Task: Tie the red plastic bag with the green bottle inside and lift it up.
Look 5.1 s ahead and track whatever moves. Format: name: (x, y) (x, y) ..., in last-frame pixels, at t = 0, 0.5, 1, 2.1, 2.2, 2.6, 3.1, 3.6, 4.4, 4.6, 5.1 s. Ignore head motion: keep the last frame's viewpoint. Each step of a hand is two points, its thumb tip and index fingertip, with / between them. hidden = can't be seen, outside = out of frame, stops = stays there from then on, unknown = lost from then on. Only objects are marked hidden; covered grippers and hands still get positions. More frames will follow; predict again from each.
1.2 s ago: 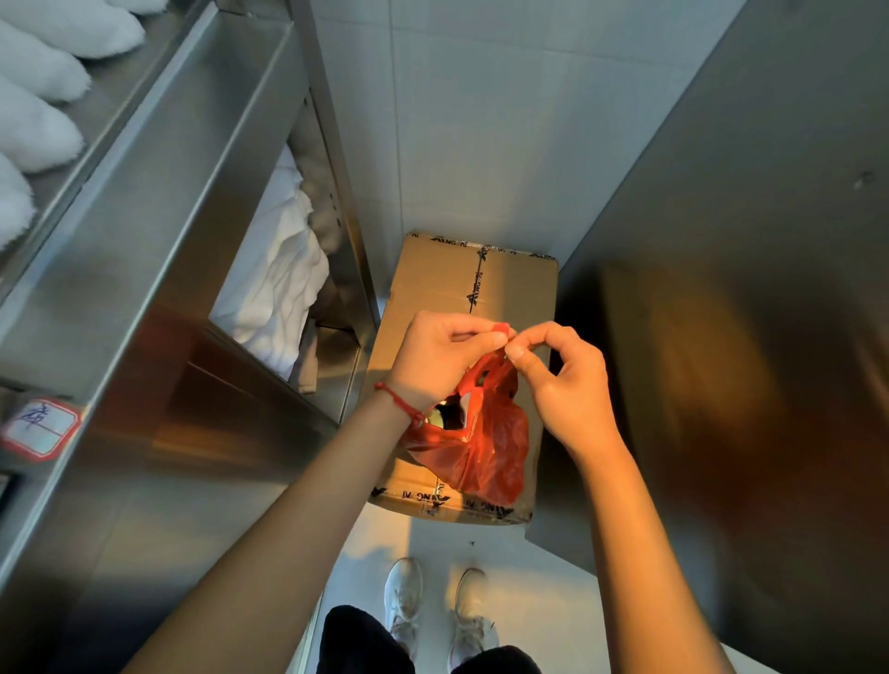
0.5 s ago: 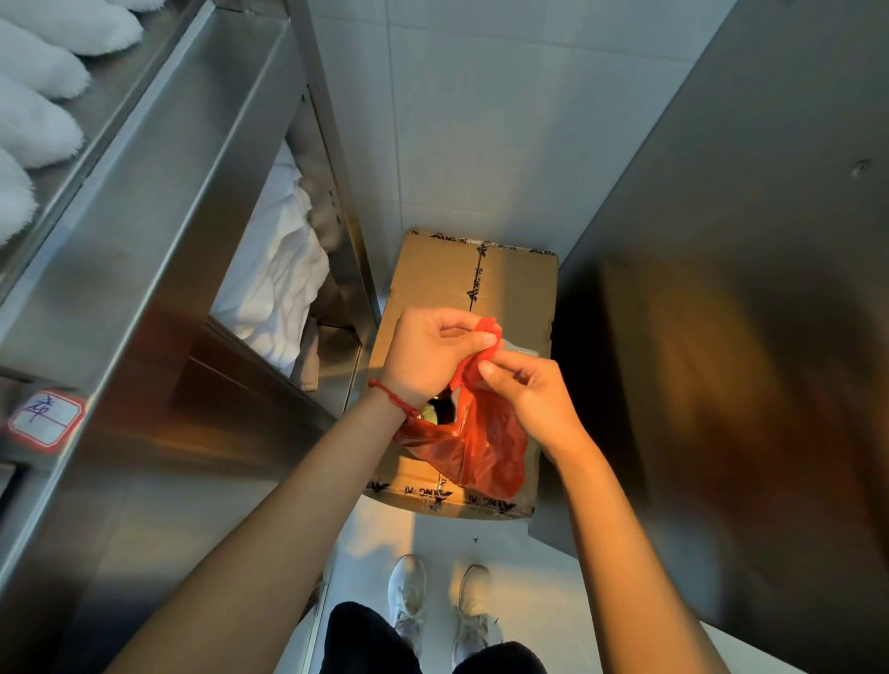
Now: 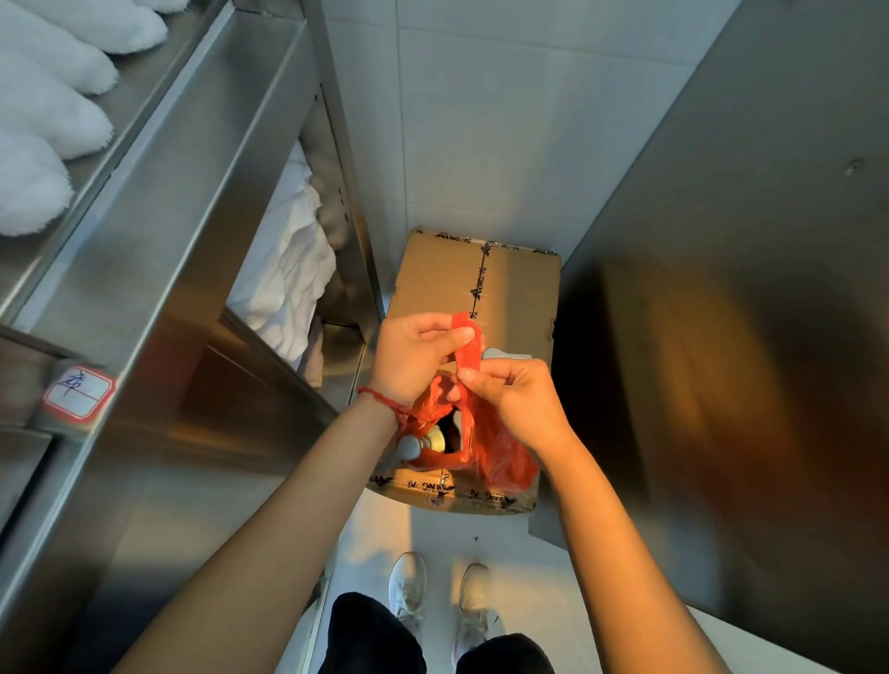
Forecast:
red plastic bag with pump bottles inside: (472, 431) (493, 541) outside hidden hidden hidden hidden hidden outside outside outside
left hand: (470, 332)/(479, 330) (385, 491)/(371, 455) outside unknown
right hand: (461, 370)/(450, 383) (470, 450)/(465, 485) outside unknown

